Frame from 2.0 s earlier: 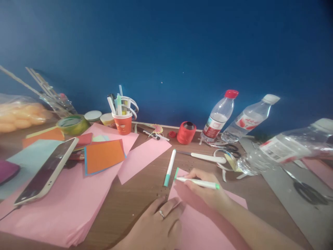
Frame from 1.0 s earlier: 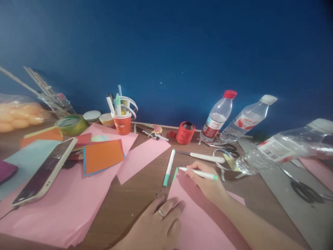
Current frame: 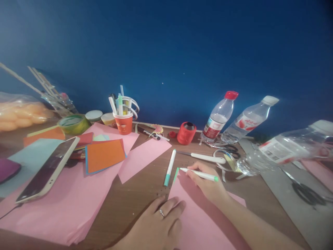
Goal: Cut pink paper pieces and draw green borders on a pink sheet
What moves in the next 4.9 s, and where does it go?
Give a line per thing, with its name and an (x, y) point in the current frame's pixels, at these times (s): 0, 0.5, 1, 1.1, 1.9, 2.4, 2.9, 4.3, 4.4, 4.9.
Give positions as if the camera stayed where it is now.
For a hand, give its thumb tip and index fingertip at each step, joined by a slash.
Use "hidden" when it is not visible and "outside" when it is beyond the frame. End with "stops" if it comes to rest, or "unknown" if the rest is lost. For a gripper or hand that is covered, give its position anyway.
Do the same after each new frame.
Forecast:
white marker with green end: (199, 174) (199, 176) (199, 180) (199, 177) (199, 177) (198, 178) (199, 187) (199, 187) (199, 186) (198, 194)
left hand: (183, 245)/(178, 220) (179, 236)/(176, 221) (178, 232)/(176, 221) (178, 233)/(176, 221) (179, 233)/(176, 221) (178, 231)/(177, 221) (182, 243)/(175, 222) (183, 245)/(176, 223) stops
right hand: (189, 171)/(190, 175) (188, 173)/(189, 177) (188, 178)/(188, 182) (188, 175)/(189, 178) (187, 175)/(188, 178) (187, 175)/(187, 178) (187, 187)/(184, 185) (188, 182)/(188, 188) (188, 180)/(188, 186) (186, 190)/(187, 197)

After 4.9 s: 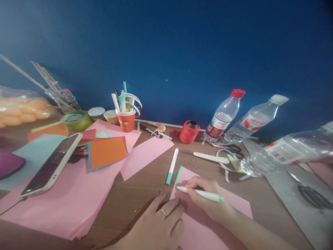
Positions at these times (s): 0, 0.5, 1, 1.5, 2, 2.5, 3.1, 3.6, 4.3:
white marker with green end: (200, 193) (199, 198) (200, 194) (208, 176) (208, 207) (195, 218) (194, 221) (196, 214) hidden
pink sheet with green border: (209, 217) (208, 217) (209, 218) (211, 216) (214, 200) stops
left hand: (185, 244)/(179, 221) (183, 238)/(180, 236) (182, 233)/(180, 231) outside outside (180, 248)/(180, 245) (178, 248)/(179, 244) (178, 249)/(180, 245) (180, 249)/(178, 248)
right hand: (189, 189)/(189, 196) (188, 196)/(189, 203) (190, 189)/(191, 195) (196, 172)/(199, 177) (191, 200)/(191, 202) (183, 213)/(186, 223) (182, 217)/(185, 227) (186, 209)/(188, 219) unknown

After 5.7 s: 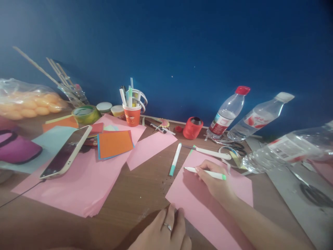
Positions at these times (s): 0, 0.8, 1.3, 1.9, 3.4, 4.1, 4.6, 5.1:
white marker with green end: (206, 173) (214, 161) (222, 155) (230, 150) (212, 162) (208, 160) stops
pink sheet with green border: (212, 192) (211, 192) (211, 196) (208, 225) (157, 198) (161, 188) stops
left hand: (181, 232)/(179, 231) (179, 229)/(178, 229) (177, 223)/(176, 225) (185, 244)/(182, 225) (175, 198)/(184, 173) (178, 191)/(177, 178) stops
right hand: (197, 169)/(200, 176) (204, 156)/(209, 161) (214, 149)/(217, 153) (223, 145)/(225, 147) (203, 159)/(204, 161) (200, 155)/(204, 162) stops

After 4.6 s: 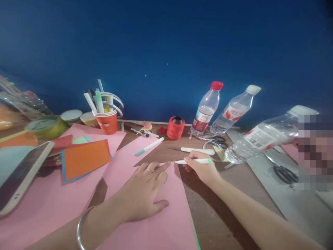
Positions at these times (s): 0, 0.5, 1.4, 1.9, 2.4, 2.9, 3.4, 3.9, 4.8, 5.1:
left hand: (163, 200)/(162, 187) (164, 201)/(163, 187) (164, 201)/(163, 186) (164, 200)/(163, 187) (163, 200)/(163, 187) (159, 192)/(165, 177) (166, 201)/(168, 177) (167, 200)/(171, 170) stops
right hand: (184, 158)/(189, 165) (185, 160)/(189, 166) (186, 161)/(190, 169) (186, 162)/(191, 170) (189, 161)/(193, 168) (186, 159)/(186, 165) (184, 160)/(186, 168) (185, 162)/(189, 172) (184, 160)/(187, 167) (185, 160)/(186, 167)

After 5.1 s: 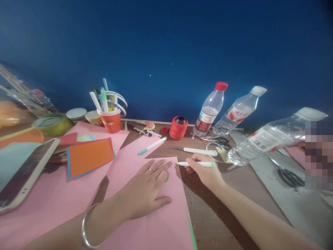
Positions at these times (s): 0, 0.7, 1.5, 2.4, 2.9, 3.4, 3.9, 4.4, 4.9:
white marker with green end: (196, 164) (196, 164) (195, 167) (195, 169) (195, 168) (196, 169) (198, 171) (198, 165) (195, 169)
left hand: (170, 199)/(174, 170) (170, 198)/(174, 171) (167, 192)/(168, 174) (166, 192)/(166, 178) (167, 193)/(167, 177) (166, 193)/(166, 177) (166, 192)/(166, 176) (166, 193)/(170, 177) (167, 197)/(171, 178)
right hand: (187, 160)/(189, 167) (187, 159)/(189, 166) (186, 162)/(189, 171) (186, 165)/(191, 175) (186, 163)/(189, 173) (187, 166)/(192, 176) (188, 166)/(194, 174) (189, 158)/(189, 165) (186, 165)/(189, 172)

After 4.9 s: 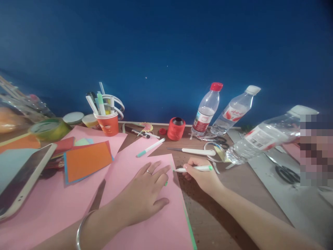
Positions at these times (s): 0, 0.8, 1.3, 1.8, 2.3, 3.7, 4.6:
pink sheet with green border: (144, 197) (144, 194) (143, 193) (143, 193) (143, 193) (141, 186) (141, 187)
left hand: (166, 199)/(169, 180) (166, 195)/(168, 177) (165, 194)/(168, 175) (166, 194)/(168, 176) (166, 194)/(167, 178) (164, 189)/(163, 179) (164, 190)/(163, 180)

